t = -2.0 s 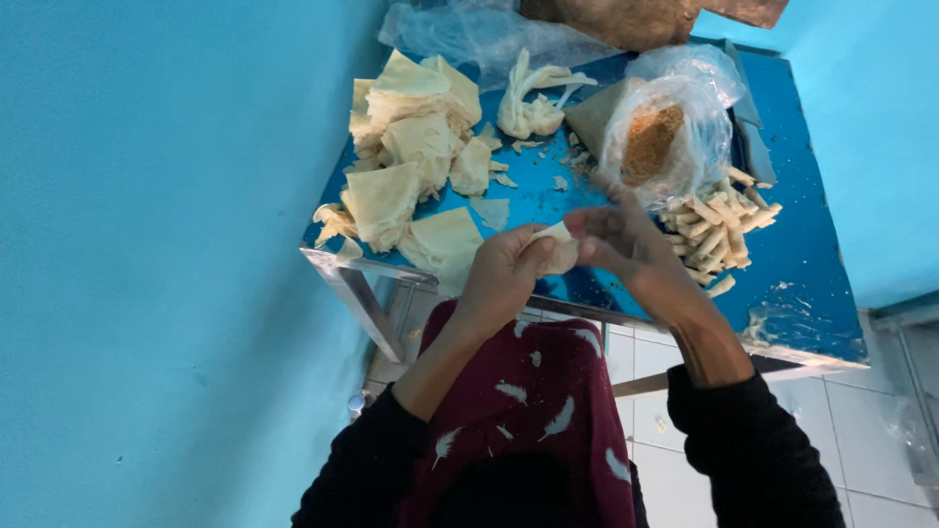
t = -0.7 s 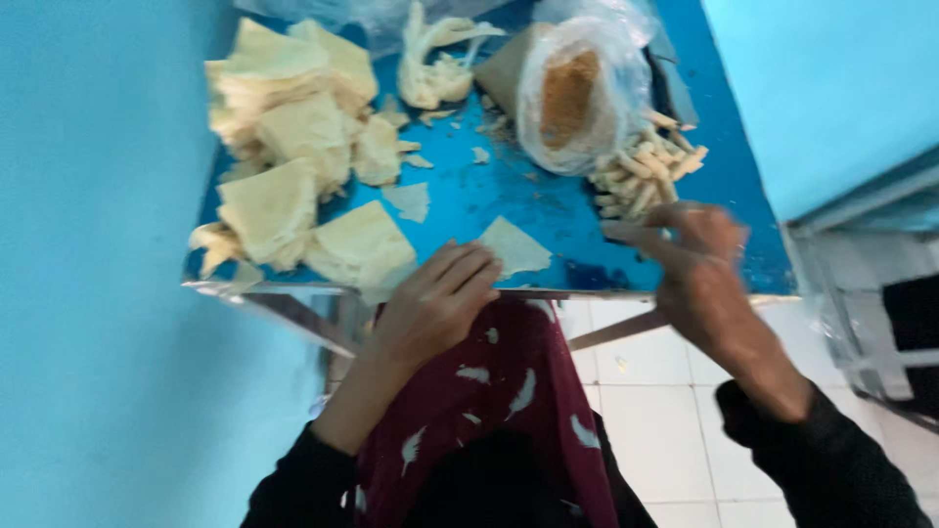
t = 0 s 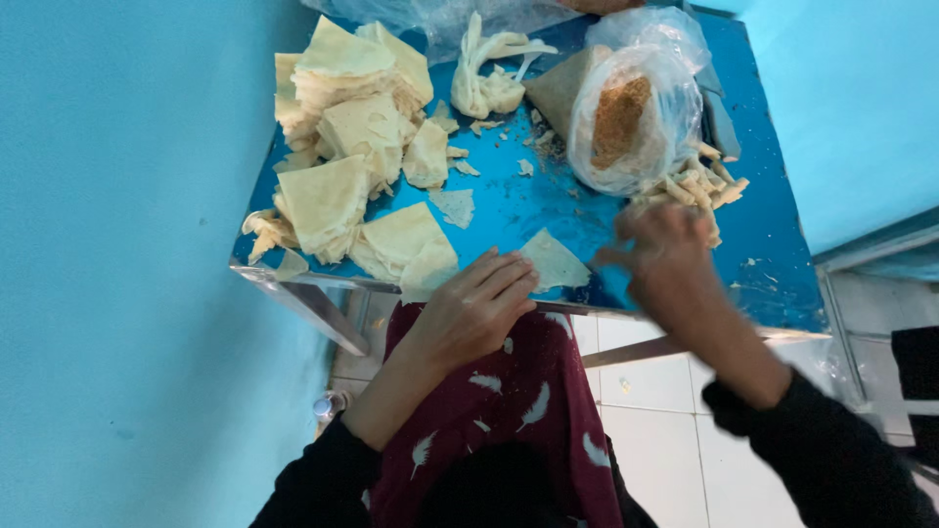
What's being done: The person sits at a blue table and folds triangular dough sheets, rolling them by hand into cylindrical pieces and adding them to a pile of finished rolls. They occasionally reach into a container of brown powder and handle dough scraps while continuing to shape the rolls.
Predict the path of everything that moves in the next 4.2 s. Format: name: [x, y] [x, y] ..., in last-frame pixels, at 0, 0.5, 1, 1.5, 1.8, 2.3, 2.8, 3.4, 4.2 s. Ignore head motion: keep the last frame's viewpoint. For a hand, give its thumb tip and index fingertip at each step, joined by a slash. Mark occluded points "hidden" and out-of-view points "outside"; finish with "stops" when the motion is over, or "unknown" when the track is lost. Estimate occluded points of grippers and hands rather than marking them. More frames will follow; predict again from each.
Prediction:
triangular dough sheet: [552, 261] [547, 263] [547, 263] [541, 258] [544, 257] [546, 256] [544, 245] [541, 243] [551, 257]
left hand: [529, 307]/[534, 277] [511, 277]/[505, 259] [517, 267]/[503, 265] [511, 262]/[499, 260] [512, 257]/[507, 251] [519, 270]/[526, 250] stops
right hand: [636, 262]/[594, 255] [594, 133]/[608, 71] [596, 186]/[618, 137] [591, 275]/[576, 249] [593, 268]/[586, 227] [576, 284]/[583, 217] [558, 289]/[562, 219] [554, 271]/[552, 225] [565, 255]/[564, 205]

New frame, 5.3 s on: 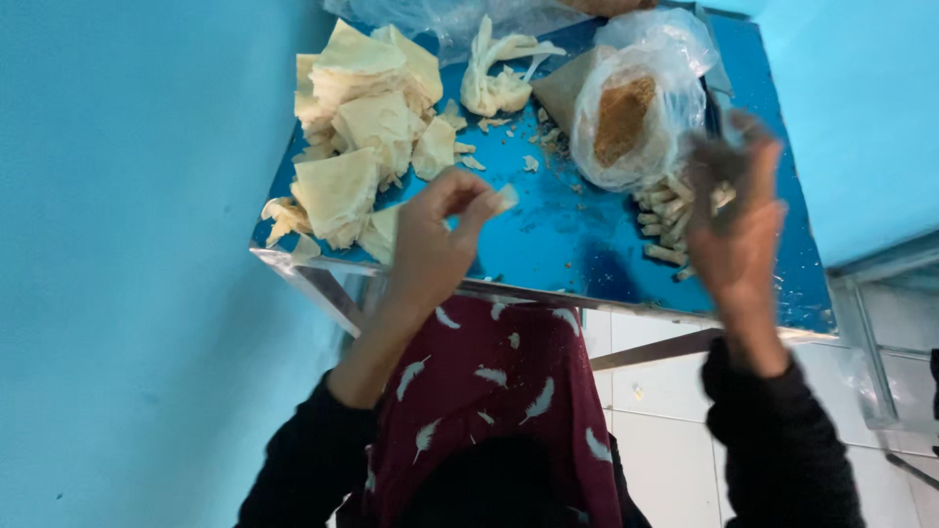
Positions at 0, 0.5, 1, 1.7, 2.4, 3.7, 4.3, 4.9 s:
triangular dough sheet: [500, 201] [565, 240] [551, 257] [527, 259] [526, 263] [535, 258] stops
left hand: [492, 202]/[485, 204] [535, 217]/[530, 204] [552, 242]/[561, 244] [509, 296]/[513, 273] [501, 299]/[504, 276] [516, 296]/[521, 273] [515, 295]/[519, 276] [496, 262]/[487, 241]
right hand: [698, 169]/[735, 126] [592, 229]/[608, 173] [588, 251]/[608, 180] [813, 325]/[754, 287] [786, 357]/[744, 307] [581, 260]/[542, 228] [647, 155]/[634, 122] [590, 110]/[622, 56]

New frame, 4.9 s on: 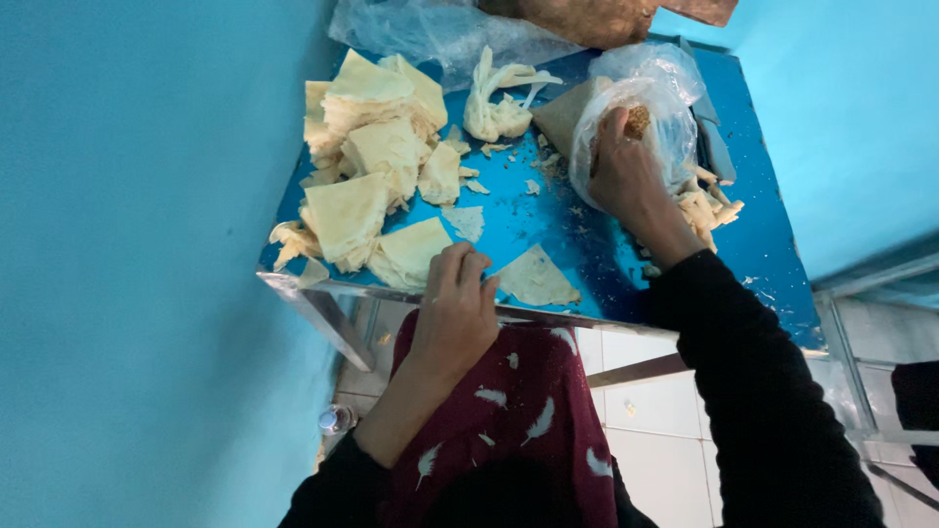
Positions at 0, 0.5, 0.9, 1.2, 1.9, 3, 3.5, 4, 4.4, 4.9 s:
triangular dough sheet: [537, 279] [512, 281] [533, 276] [538, 274] [536, 266] [538, 267] [546, 278] [539, 275] [624, 231] hidden
left hand: [496, 282]/[487, 262] [497, 283]/[489, 273] [497, 272]/[487, 268] [515, 271]/[506, 265] [509, 296]/[520, 283] [526, 256]/[518, 253] [520, 284]/[522, 275] [540, 290]/[514, 231] [422, 260]/[411, 225] [410, 245]/[410, 235]
right hand: [584, 136]/[614, 86] [526, 277]/[530, 235] [580, 293]/[580, 253] [582, 288]/[572, 242] [545, 313]/[556, 233] [557, 261]/[553, 203] [560, 272]/[562, 224] [597, 307]/[559, 253] [615, 230]/[637, 205] [477, 270]/[480, 204]

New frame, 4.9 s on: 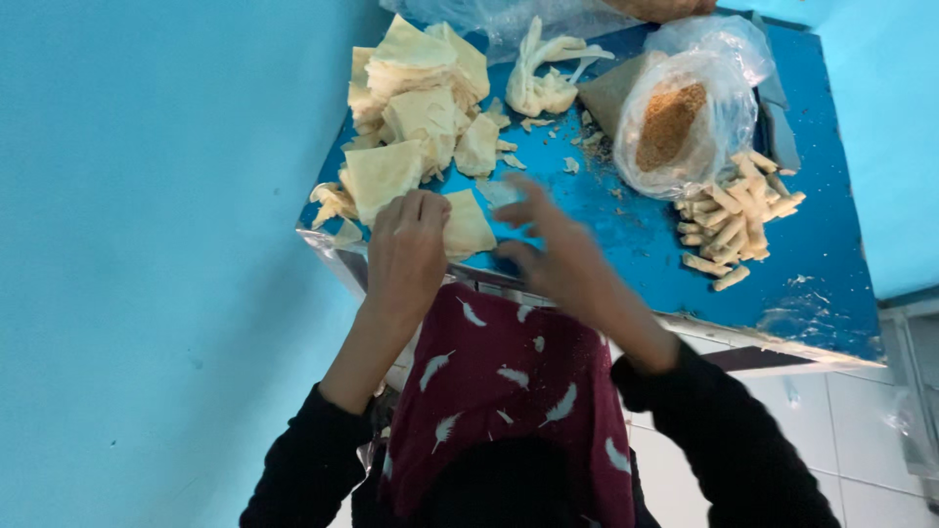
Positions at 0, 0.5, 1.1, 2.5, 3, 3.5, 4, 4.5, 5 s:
triangular dough sheet: [464, 224] [457, 220] [469, 207] [574, 263] [573, 263] [578, 261] [586, 265] [603, 288] [605, 298]
left hand: [444, 220]/[445, 210] [457, 234]/[453, 219] [457, 235]/[455, 213] [530, 303]/[545, 280] [524, 298]/[540, 277] [533, 293]/[550, 275] [543, 301]/[565, 280] [558, 337]/[577, 304] [564, 346]/[581, 315]
right hand: [509, 249]/[517, 181] [489, 220]/[485, 165] [487, 198]/[492, 146] [848, 381]/[768, 319] [847, 361]/[838, 314] [859, 377]/[830, 321] [672, 299]/[616, 258] [605, 344]/[599, 272] [686, 324]/[614, 261]

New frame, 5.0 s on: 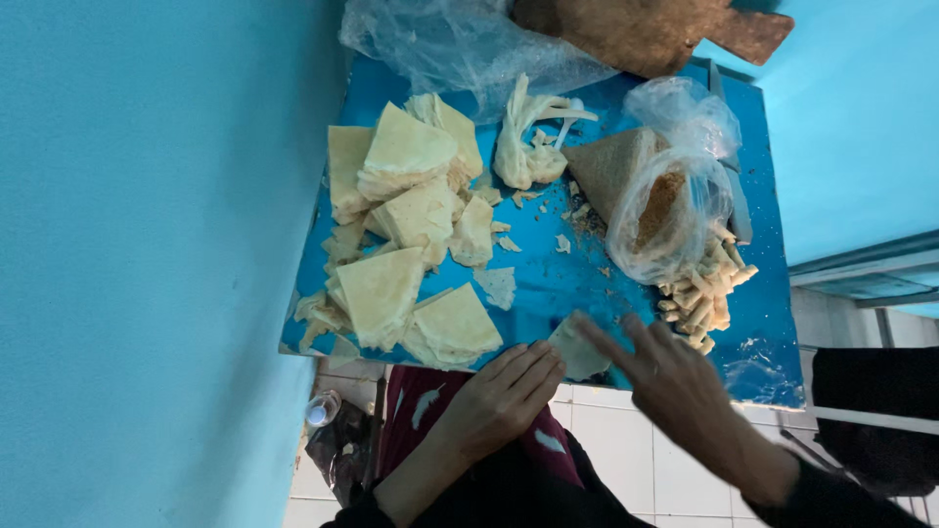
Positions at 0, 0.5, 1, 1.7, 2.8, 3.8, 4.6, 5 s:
triangular dough sheet: [578, 346] [564, 348] [550, 347] [560, 344] [561, 341] [552, 329] stops
left hand: [541, 392]/[557, 363] [517, 391]/[540, 365] [514, 390]/[536, 372] [528, 366]/[519, 349] [537, 362]/[540, 349] [533, 351]/[541, 341] [545, 326]/[539, 325] [532, 355]/[536, 344]
right hand: [645, 361]/[586, 310] [637, 349]/[595, 308] [647, 272]/[660, 250] [621, 214]/[657, 180] [593, 358]/[594, 317] [565, 350]/[556, 289] [570, 337]/[566, 282] [575, 348]/[573, 311]

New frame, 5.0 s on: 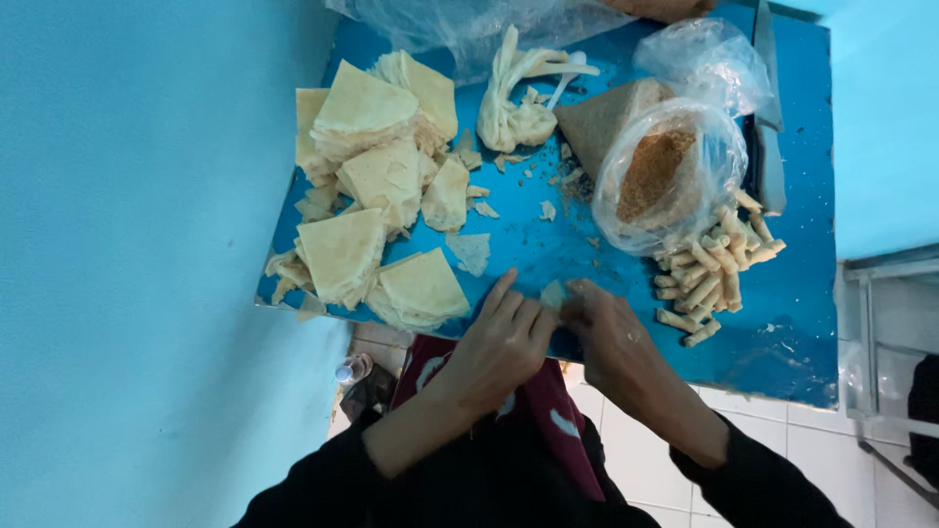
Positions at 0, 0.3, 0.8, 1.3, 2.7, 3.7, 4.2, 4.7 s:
triangular dough sheet: [424, 285] [424, 285] [424, 285] [424, 285] [548, 319] [560, 327] stops
left hand: [531, 330]/[536, 319] [534, 352]/[534, 332] [520, 314]/[486, 249] [428, 315]/[419, 303] [517, 354]/[521, 324] [532, 364]/[542, 347] [539, 363]/[551, 343] [543, 364]/[570, 343]
right hand: [581, 327]/[576, 287] [585, 347]/[580, 316] [595, 329]/[574, 272] [757, 225]/[801, 176] [587, 350]/[570, 330] [659, 376]/[606, 328] [631, 333]/[577, 285] [641, 336]/[587, 310]

